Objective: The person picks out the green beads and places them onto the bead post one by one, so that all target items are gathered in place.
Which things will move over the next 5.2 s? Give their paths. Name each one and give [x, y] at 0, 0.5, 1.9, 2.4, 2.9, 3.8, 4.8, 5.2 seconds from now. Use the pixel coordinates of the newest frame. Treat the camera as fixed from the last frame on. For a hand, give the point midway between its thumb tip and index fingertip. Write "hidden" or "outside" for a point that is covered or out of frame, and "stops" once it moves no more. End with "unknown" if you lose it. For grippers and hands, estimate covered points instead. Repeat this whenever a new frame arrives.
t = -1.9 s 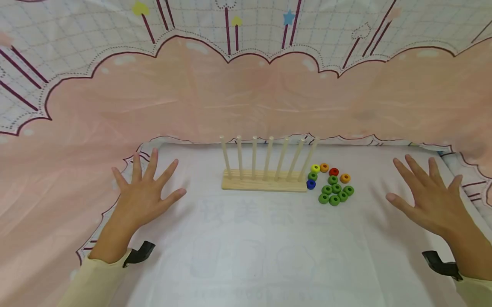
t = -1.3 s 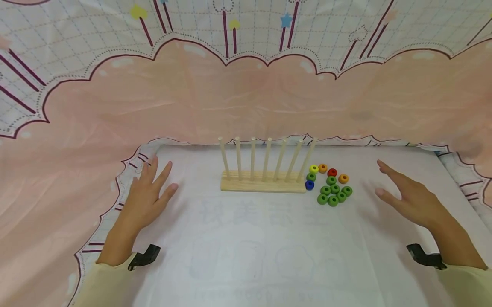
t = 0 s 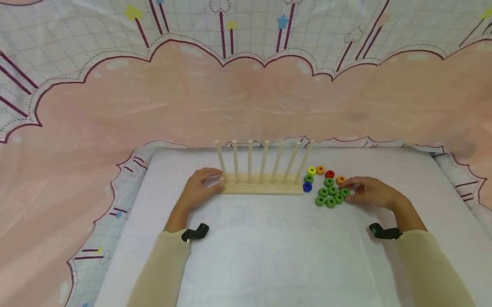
green wooden bead: [345, 193] [345, 193] [339, 169] [334, 161] [332, 154] [316, 135] [300, 141] [298, 143]
right hand: [334, 194] [334, 194] [330, 170] [325, 161] [323, 153] [308, 136] [292, 143] [290, 145]

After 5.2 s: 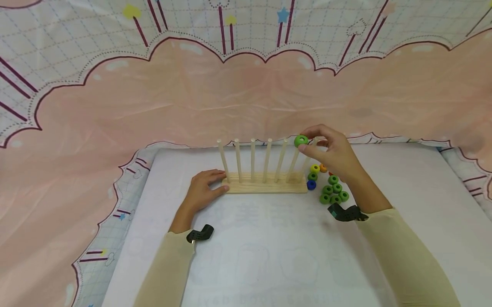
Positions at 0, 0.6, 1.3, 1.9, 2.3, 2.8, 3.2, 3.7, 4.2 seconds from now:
green wooden bead: [301, 141] [301, 142] [299, 144] [288, 181] stops
right hand: [293, 142] [293, 142] [292, 144] [293, 143] [304, 148] [320, 159] [312, 171] [306, 175] [305, 177]

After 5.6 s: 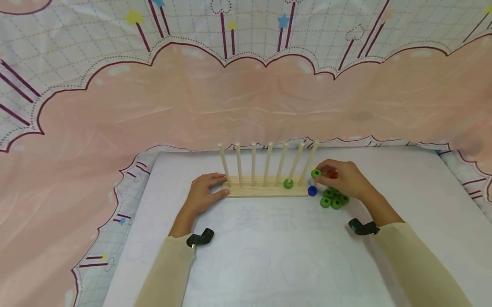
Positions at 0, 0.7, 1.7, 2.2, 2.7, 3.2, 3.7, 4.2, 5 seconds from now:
green wooden bead: [316, 173] [319, 166] [329, 145] [324, 132] [307, 136] [305, 140] [303, 144] stops
right hand: [309, 175] [310, 168] [319, 143] [315, 133] [299, 135] [296, 139] [295, 143] [292, 144] [291, 144]

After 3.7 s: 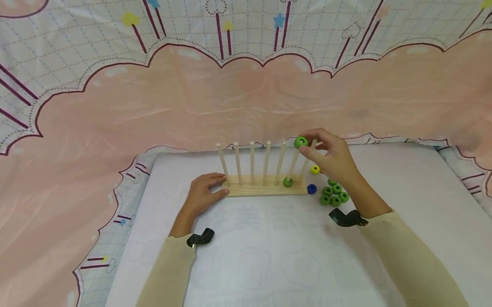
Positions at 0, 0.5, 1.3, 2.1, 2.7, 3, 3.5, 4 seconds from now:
green wooden bead: [301, 142] [299, 144] [298, 143] [298, 145] [288, 178] stops
right hand: [293, 142] [290, 143] [289, 143] [290, 142] [301, 144] [313, 149] [328, 167] [335, 187]

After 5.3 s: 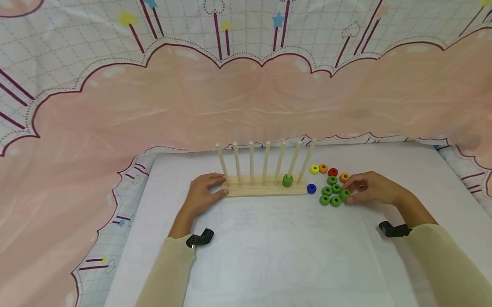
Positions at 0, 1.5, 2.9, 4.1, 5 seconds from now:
green wooden bead: [344, 194] [342, 164] [323, 136] [299, 144] [298, 144]
right hand: [337, 195] [332, 165] [314, 136] [291, 145] [290, 145]

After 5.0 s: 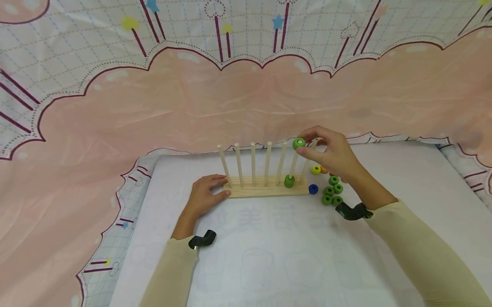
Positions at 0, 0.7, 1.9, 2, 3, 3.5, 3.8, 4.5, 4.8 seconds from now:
green wooden bead: [299, 144] [298, 148] [290, 175] stops
right hand: [291, 145] [290, 144] [319, 154] [323, 156] [328, 177] [326, 178] [325, 178] [325, 177] [322, 172]

